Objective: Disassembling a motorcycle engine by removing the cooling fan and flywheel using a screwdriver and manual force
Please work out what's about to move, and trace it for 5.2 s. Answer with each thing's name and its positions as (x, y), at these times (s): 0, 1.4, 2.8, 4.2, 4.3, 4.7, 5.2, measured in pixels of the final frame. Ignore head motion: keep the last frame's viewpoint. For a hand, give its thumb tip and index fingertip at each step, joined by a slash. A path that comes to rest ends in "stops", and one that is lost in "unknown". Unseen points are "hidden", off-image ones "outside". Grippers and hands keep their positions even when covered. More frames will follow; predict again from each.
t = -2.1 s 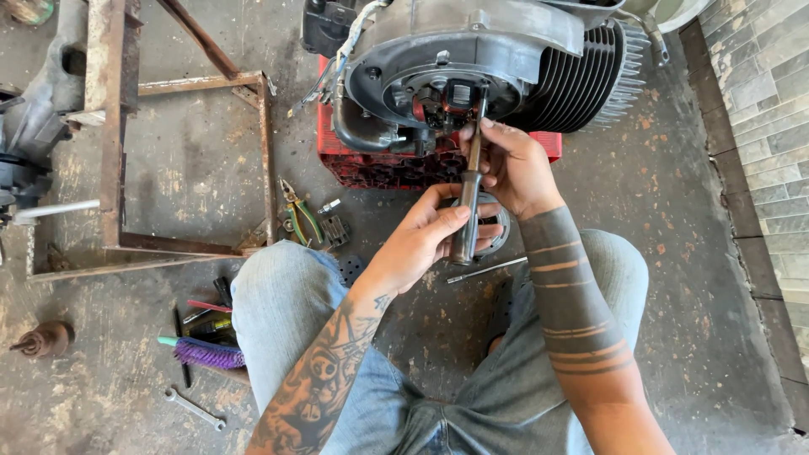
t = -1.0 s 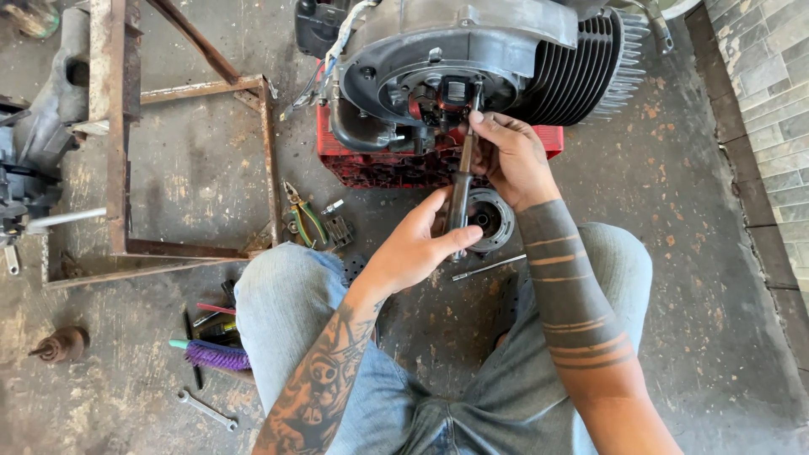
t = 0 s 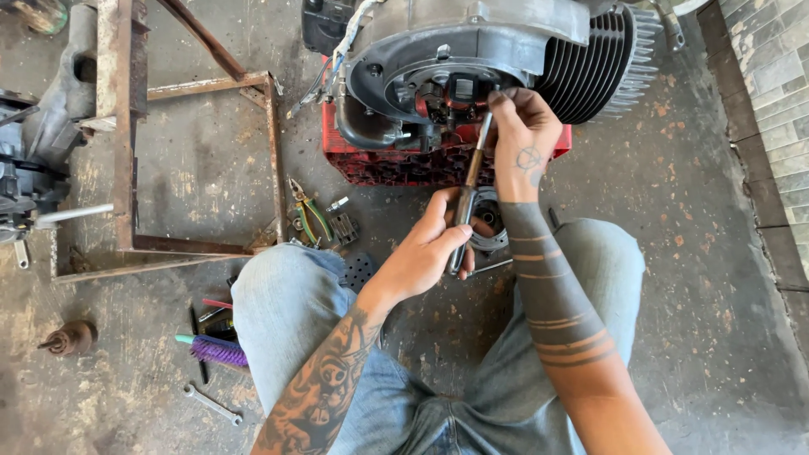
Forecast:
black-handled screwdriver: (470, 190) (484, 187) (421, 172) stops
left hand: (462, 232)/(470, 194) (464, 243)/(462, 221) (421, 187)/(409, 171) (433, 227)/(422, 216) (431, 233)/(405, 199) (422, 212)/(417, 210) (416, 201)/(425, 204)
right hand: (501, 100)/(496, 103) (500, 220)/(479, 200) (431, 176)/(416, 167) (440, 158)/(402, 150) (439, 146)/(403, 151) (432, 124)/(413, 139) (431, 118)/(412, 136)

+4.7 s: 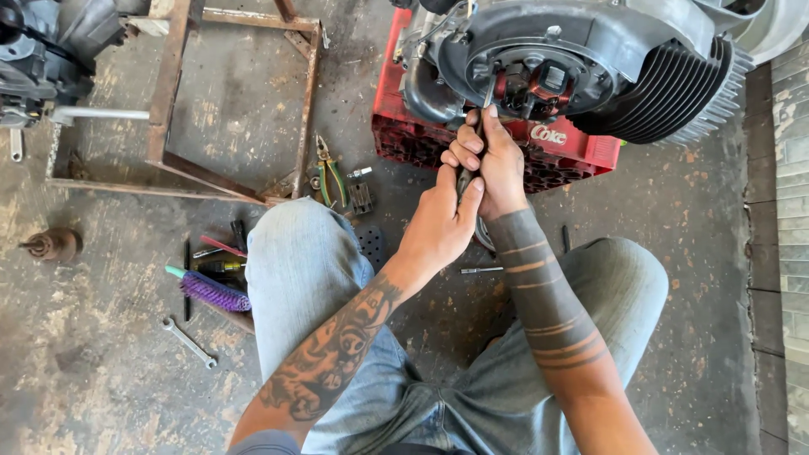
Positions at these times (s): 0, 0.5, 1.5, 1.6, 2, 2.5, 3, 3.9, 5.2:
left hand: (478, 182)/(465, 184) (471, 173)/(473, 181) (474, 210)/(451, 189) (476, 206)/(462, 198) (467, 184)/(479, 196) (482, 227)/(464, 201) (451, 197)/(462, 193) (463, 206)/(446, 193) (468, 209)/(445, 206)
right hand: (498, 108)/(474, 118) (496, 102)/(472, 116) (484, 126)/(472, 127) (484, 124)/(475, 130) (495, 129)/(472, 134) (477, 124)/(484, 142) (472, 135)/(456, 131) (463, 137)/(472, 138) (459, 146)/(464, 142)

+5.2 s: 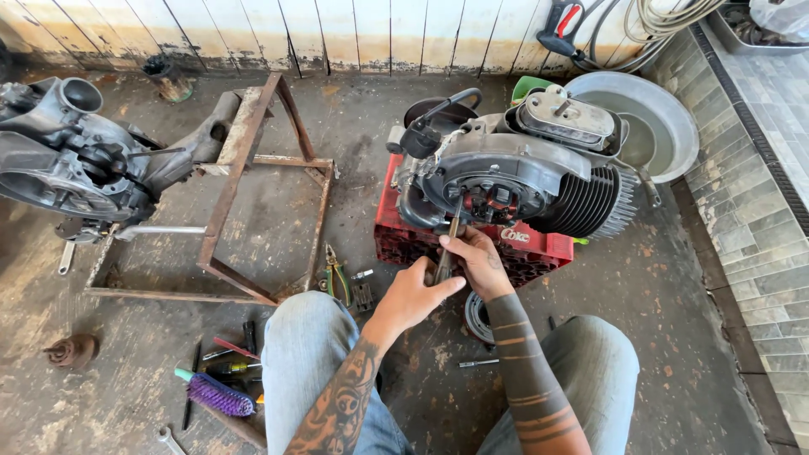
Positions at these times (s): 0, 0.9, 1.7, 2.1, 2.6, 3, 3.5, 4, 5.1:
left hand: (454, 281)/(436, 284) (444, 286)/(445, 276) (440, 276)/(448, 277) (446, 279)/(447, 277) (446, 278)/(448, 278) (444, 278)/(434, 272) (446, 285)/(449, 290) (440, 286)/(437, 276) (452, 193)/(453, 203)
right hand: (444, 238)/(448, 235) (458, 237)/(443, 229) (454, 246)/(440, 236) (451, 244)/(440, 233) (448, 255)/(433, 234) (446, 249)/(439, 236) (449, 255)/(435, 232) (443, 259)/(437, 237) (438, 251)/(442, 241)

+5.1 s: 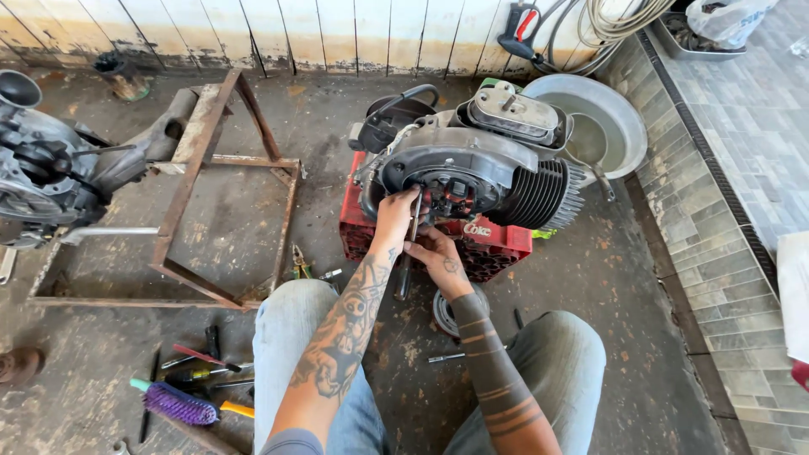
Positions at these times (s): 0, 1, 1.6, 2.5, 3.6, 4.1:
black-handled screwdriver: (411, 245) (417, 266) (560, 301) (485, 267) (455, 233) (458, 224)
left hand: (418, 187)/(420, 197) (408, 203)/(409, 205) (438, 341)/(433, 337) (459, 266)/(463, 259) (445, 279)/(436, 251) (452, 275)/(445, 246)
right hand: (404, 243)/(409, 234) (411, 281)/(421, 259) (547, 319)/(554, 309) (479, 278)/(489, 239) (458, 234)/(462, 218) (464, 226)/(465, 203)

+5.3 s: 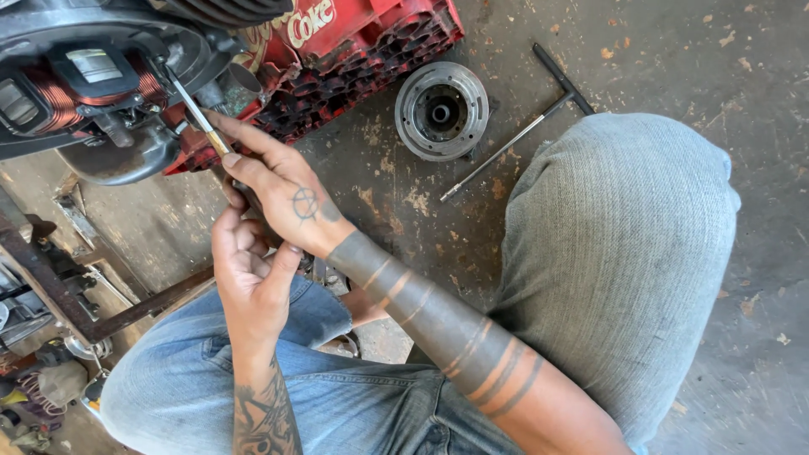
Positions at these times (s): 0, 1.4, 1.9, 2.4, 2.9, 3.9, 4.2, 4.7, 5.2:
black-handled screwdriver: (231, 162) (291, 207) (288, 211) (284, 220) (273, 235) (272, 242) (292, 229) (272, 247) (305, 204)
left hand: (295, 241)/(248, 199) (299, 235)/(338, 239) (292, 249)/(330, 265) (286, 244)/(325, 239) (282, 261)/(314, 263) (282, 276)/(310, 263) (319, 290)/(325, 266) (236, 275)/(257, 236) (48, 219)/(157, 161)
right hand: (231, 160)/(205, 113) (250, 145)/(265, 175) (248, 153)/(266, 179) (267, 202)/(268, 200) (247, 220)/(247, 203) (263, 246)/(255, 214) (280, 226)/(285, 194) (264, 255)/(258, 234) (297, 209)/(307, 194)

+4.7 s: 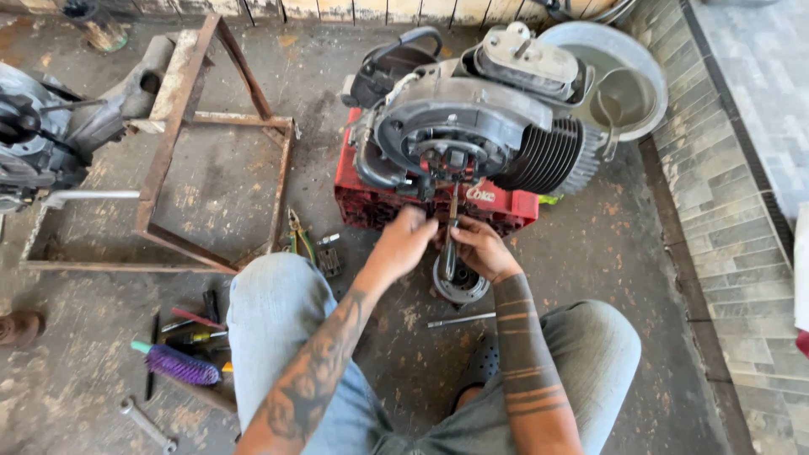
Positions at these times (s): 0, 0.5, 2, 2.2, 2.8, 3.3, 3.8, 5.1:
left hand: (440, 225)/(426, 220) (462, 145)/(432, 154) (464, 146)/(436, 162) (462, 146)/(437, 162) (461, 146)/(439, 160) (460, 150)/(433, 164) (456, 152)/(425, 165) (454, 154)/(423, 163)
right hand: (449, 229)/(444, 218) (451, 224)/(451, 223) (452, 204)/(436, 218) (454, 215)/(440, 216) (450, 219)/(441, 215) (450, 213)/(439, 215) (445, 217)/(444, 218) (454, 202)/(441, 220)

